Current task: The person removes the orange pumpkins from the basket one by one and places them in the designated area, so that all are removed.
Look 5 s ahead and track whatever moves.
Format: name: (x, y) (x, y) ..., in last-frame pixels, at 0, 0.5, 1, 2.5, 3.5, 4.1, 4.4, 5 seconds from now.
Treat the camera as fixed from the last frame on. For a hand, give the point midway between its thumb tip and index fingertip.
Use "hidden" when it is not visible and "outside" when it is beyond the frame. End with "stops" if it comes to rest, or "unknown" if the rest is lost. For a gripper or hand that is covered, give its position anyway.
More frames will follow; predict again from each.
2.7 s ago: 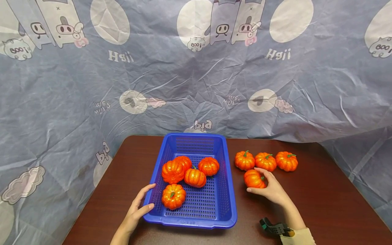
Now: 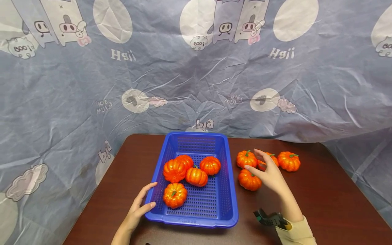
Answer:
small orange pumpkin: (197, 177) (197, 177) (197, 177) (196, 177) (196, 176) (201, 170) (211, 165) (235, 161)
right hand: (255, 158) (234, 147) (206, 154) (201, 174) (202, 173) (208, 166) (219, 161) (246, 159)

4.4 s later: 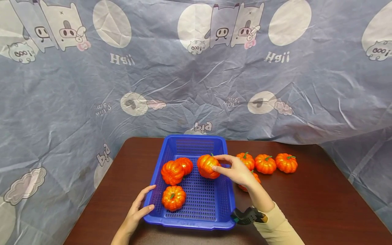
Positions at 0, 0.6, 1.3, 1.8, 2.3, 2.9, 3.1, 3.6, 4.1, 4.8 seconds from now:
small orange pumpkin: (209, 167) (233, 162) (262, 167) (274, 172) (276, 178) (274, 182) stops
right hand: (217, 163) (243, 161) (273, 166) (285, 171) (287, 175) (283, 180) stops

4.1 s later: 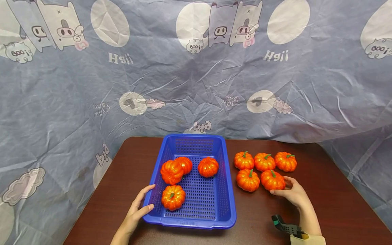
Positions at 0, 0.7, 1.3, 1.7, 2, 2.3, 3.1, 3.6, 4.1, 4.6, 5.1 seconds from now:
small orange pumpkin: (171, 172) (171, 172) (171, 172) (171, 172) (171, 172) (171, 172) (171, 172) (171, 172) (172, 172) (173, 171) (177, 164)
right hand: (283, 184) (283, 181) (281, 167) (265, 150) (249, 142) (227, 138) (186, 155) (181, 164) (182, 169) (183, 168) (186, 161)

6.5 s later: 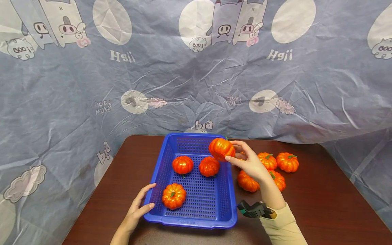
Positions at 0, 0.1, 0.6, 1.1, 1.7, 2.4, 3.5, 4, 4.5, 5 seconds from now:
small orange pumpkin: (222, 150) (226, 150) (247, 154) (268, 160) (290, 169) (299, 176) (298, 183) stops
right hand: (232, 150) (236, 151) (258, 156) (277, 163) (299, 172) (308, 180) (305, 188) (309, 187) (314, 184) (310, 175)

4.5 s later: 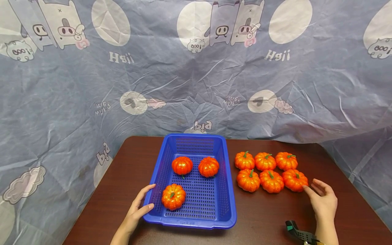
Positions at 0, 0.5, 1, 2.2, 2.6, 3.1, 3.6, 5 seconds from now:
right hand: (313, 183) (309, 174) (286, 161) (206, 152) (190, 160) (182, 169) (181, 181) (182, 194)

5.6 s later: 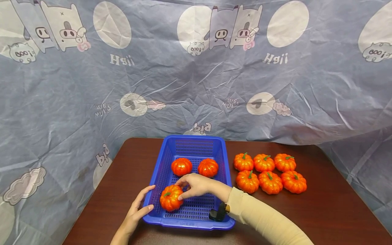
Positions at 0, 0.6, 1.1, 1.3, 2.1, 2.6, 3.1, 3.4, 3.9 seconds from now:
small orange pumpkin: (172, 198) (170, 184) (175, 165) (182, 161) (223, 158) (242, 168) (252, 187) (252, 197) (251, 202)
right hand: (181, 193) (181, 180) (188, 164) (196, 160) (237, 160) (257, 173) (267, 191) (266, 200) (264, 204)

